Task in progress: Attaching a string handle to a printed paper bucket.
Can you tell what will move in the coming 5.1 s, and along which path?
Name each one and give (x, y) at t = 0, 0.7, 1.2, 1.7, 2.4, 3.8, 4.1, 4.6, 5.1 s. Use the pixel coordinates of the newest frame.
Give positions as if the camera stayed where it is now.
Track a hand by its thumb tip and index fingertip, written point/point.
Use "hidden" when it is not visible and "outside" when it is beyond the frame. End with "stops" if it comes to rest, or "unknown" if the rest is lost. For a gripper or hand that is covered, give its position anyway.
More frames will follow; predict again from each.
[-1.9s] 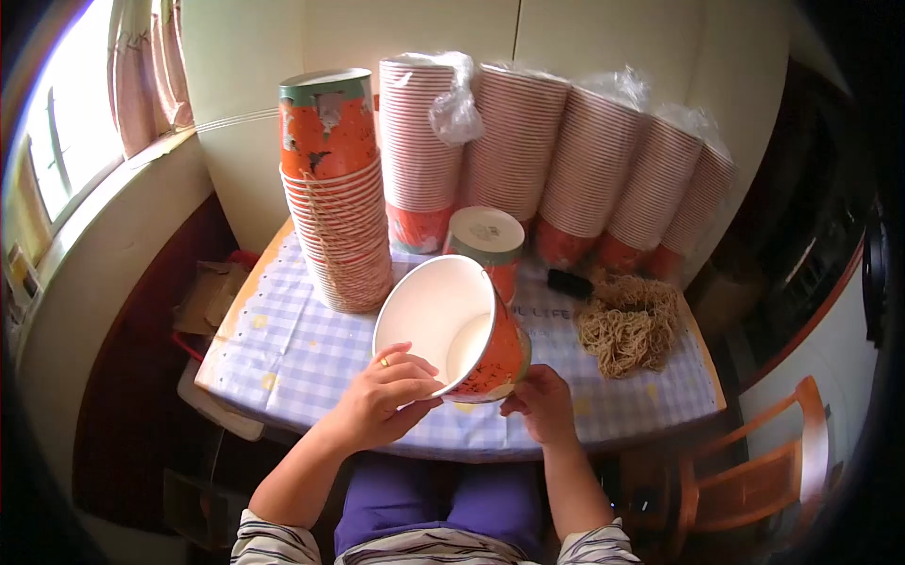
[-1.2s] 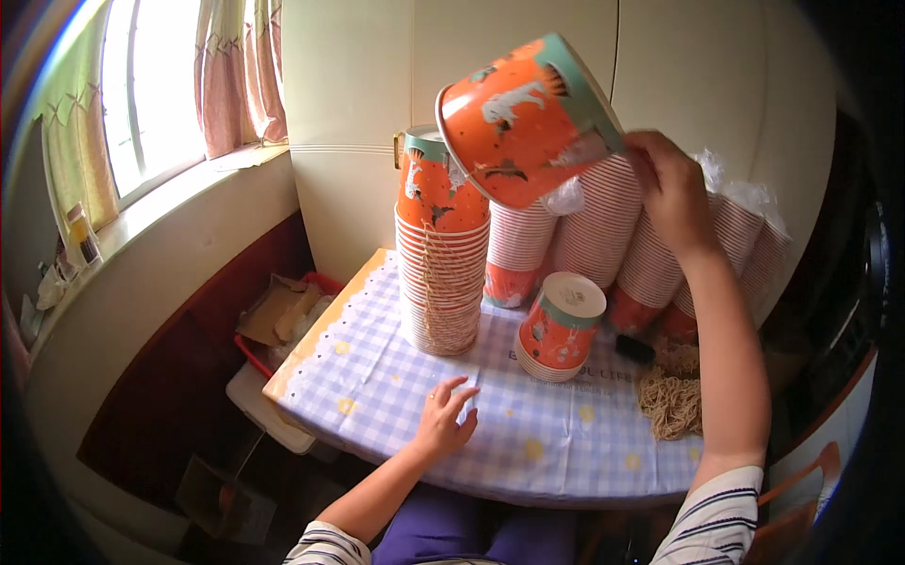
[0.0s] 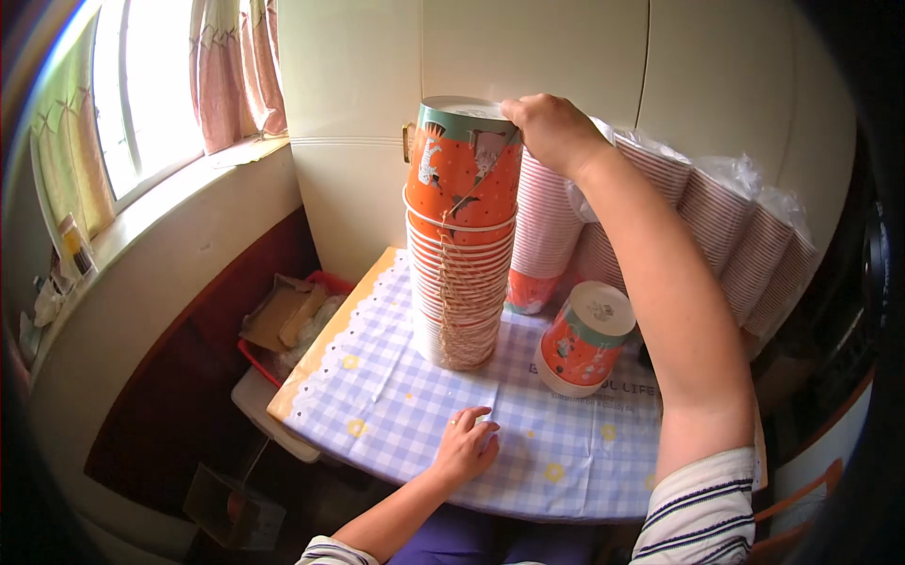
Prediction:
orange printed paper bucket: (587, 333) (587, 333) (587, 333) (587, 333) (583, 329) (696, 341) (621, 413) (584, 424) (573, 412)
left hand: (493, 438)/(496, 426) (494, 439)/(496, 428) (492, 437)/(495, 428) (493, 437)/(496, 430) (557, 387)/(534, 349) (565, 380)/(553, 360) (557, 373)/(558, 374) (535, 406)/(532, 401) (527, 400)/(511, 415)
right hand: (522, 115)/(515, 118) (517, 134)/(508, 135) (532, 156)/(513, 130) (606, 360)/(614, 347) (593, 341)/(604, 321) (738, 392)/(737, 380) (647, 439)/(640, 422) (624, 447)/(609, 437) (692, 409)/(695, 407)

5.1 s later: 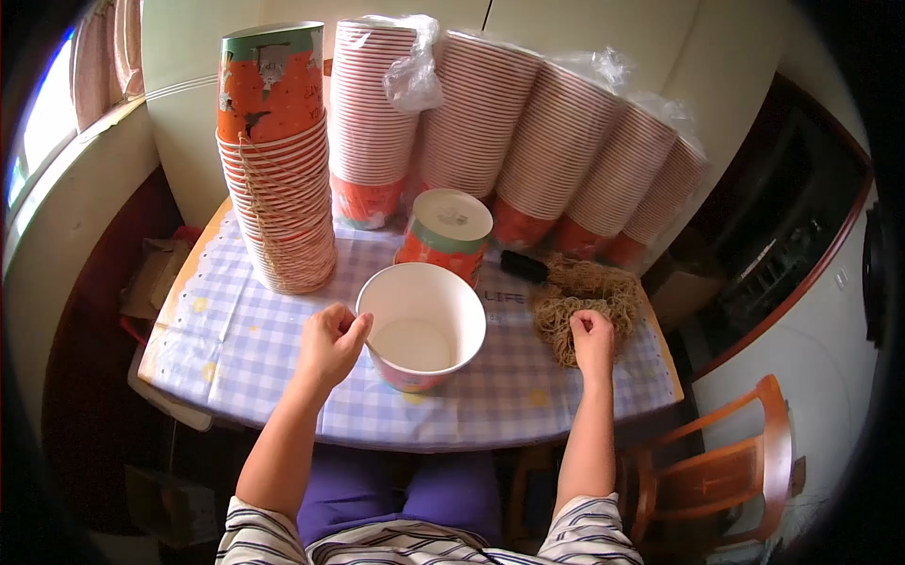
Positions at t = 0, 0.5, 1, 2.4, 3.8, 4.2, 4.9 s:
piece of tan twine: hidden hidden hidden (541, 209) (504, 343) (431, 410) (423, 428)
left hand: (364, 316)/(352, 336) (351, 322)/(350, 335) (354, 328)/(347, 340) (344, 326)/(339, 341) (344, 330)/(339, 343) (404, 419)/(416, 412) (417, 431)/(419, 433)
right hand: (571, 317)/(575, 315) (552, 316)/(554, 302) (557, 289)/(558, 287) (545, 190)/(540, 188) (503, 320)/(502, 316) (447, 415)/(438, 407) (437, 433)/(433, 425)

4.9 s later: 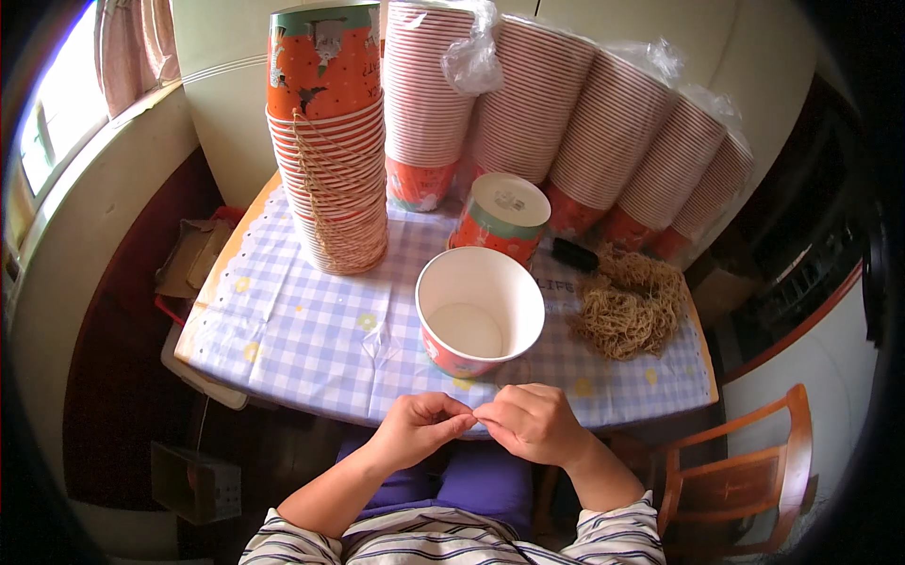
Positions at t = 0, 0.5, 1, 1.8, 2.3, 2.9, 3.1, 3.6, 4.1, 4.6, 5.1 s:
piece of tan twine: (474, 415) (477, 423) (474, 420) (426, 311) (418, 314) (417, 313) (416, 314) (421, 319) (441, 363) (443, 367) (442, 370)
left hand: (467, 418)/(468, 419) (472, 431)/(470, 426) (466, 425)/(466, 421) (394, 329)/(396, 321) (398, 324)/(400, 317) (402, 324)/(403, 314) (405, 326)/(404, 313) (407, 328)/(408, 328) (403, 372)/(410, 378) (433, 389)/(438, 392) (435, 401)/(435, 398)
right hand: (488, 420)/(486, 412) (482, 427)/(483, 421) (483, 426)/(483, 419) (437, 307)/(437, 307) (434, 309)/(435, 312) (430, 305)/(424, 310) (430, 307)/(424, 310) (438, 315)/(434, 302) (450, 413)/(455, 407) (441, 403)/(442, 400) (442, 395)/(447, 389)

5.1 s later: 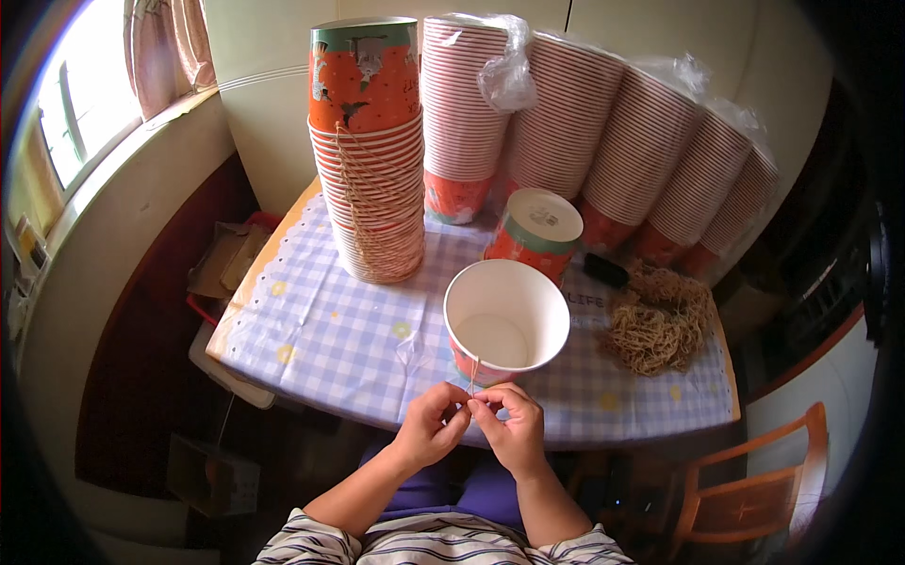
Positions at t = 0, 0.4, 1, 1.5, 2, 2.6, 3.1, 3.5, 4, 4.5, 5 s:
orange printed paper bucket: (506, 321) (506, 321) (504, 317) (498, 314) (488, 305) (490, 305) (492, 306) (485, 304) stops
left hand: (465, 408)/(466, 405) (465, 412)/(466, 399) (465, 382)/(469, 372) (470, 379)/(466, 376) (467, 373)/(467, 376) (467, 371)/(468, 379) (476, 375)/(478, 379) (473, 374)/(474, 379) (474, 375)/(466, 371) (471, 383)/(475, 368) (466, 380)/(466, 372)
right hand: (473, 402)/(478, 397) (479, 398)/(483, 396) (482, 393)/(487, 388) (481, 381)/(485, 374) (481, 370)/(482, 364) (478, 375)/(475, 369) (483, 373)/(476, 366) stops

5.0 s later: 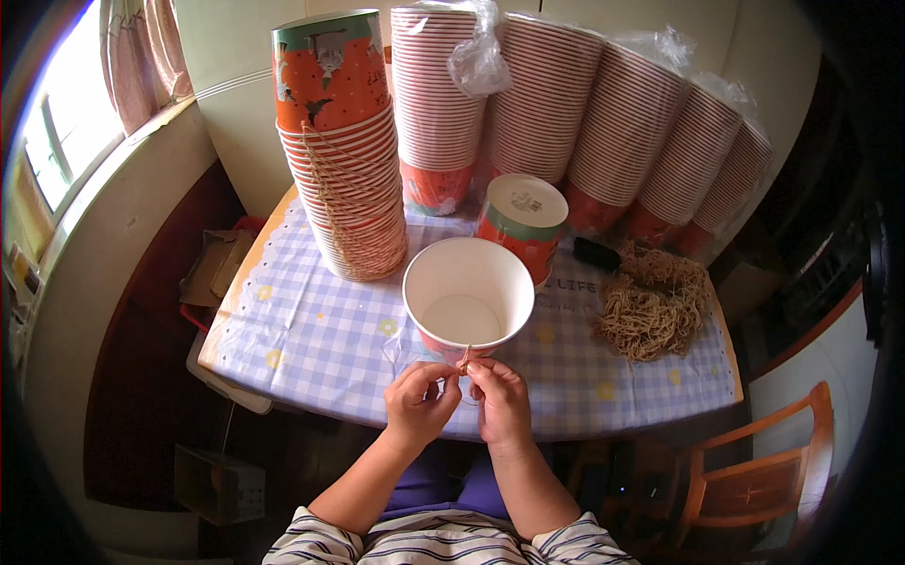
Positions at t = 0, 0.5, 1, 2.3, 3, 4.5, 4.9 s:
left hand: (453, 377)/(452, 369) (456, 371)/(456, 367) (455, 377)/(452, 371) (467, 373)/(463, 352) (462, 369)/(460, 361) (453, 364)/(458, 365) (454, 369)/(457, 371)

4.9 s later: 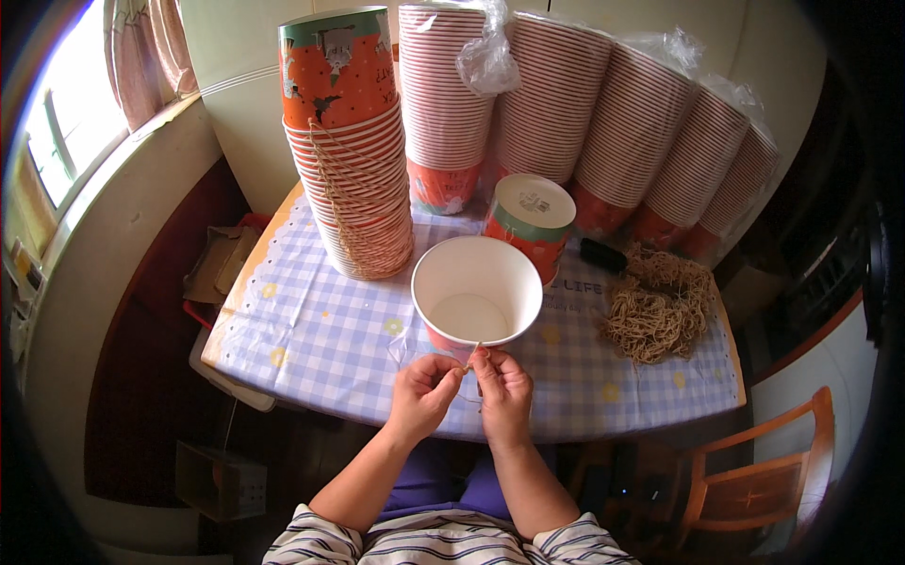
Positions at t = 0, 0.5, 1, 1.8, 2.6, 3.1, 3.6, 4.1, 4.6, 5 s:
piece of tan twine: (472, 360) (468, 360) (472, 362) (479, 372) (481, 373) (485, 374) (518, 375) (486, 392) (495, 392) (498, 396)
left hand: (459, 370)/(462, 372) (454, 379)/(461, 381) (464, 386)/(468, 388) (474, 397)/(474, 400) (474, 403)/(476, 404) (472, 419)/(479, 410) (395, 407)/(399, 414) (450, 432)/(454, 440) (444, 409)/(467, 426) (450, 428)/(459, 440)
right hand: (478, 357)/(472, 354) (488, 360)/(479, 359) (467, 370)/(464, 371) (483, 354)/(476, 353) (482, 348)/(476, 352) (487, 369)/(482, 364) (561, 345)/(557, 339) (428, 452)/(431, 403) (486, 413)/(489, 411) (492, 432)/(499, 406)

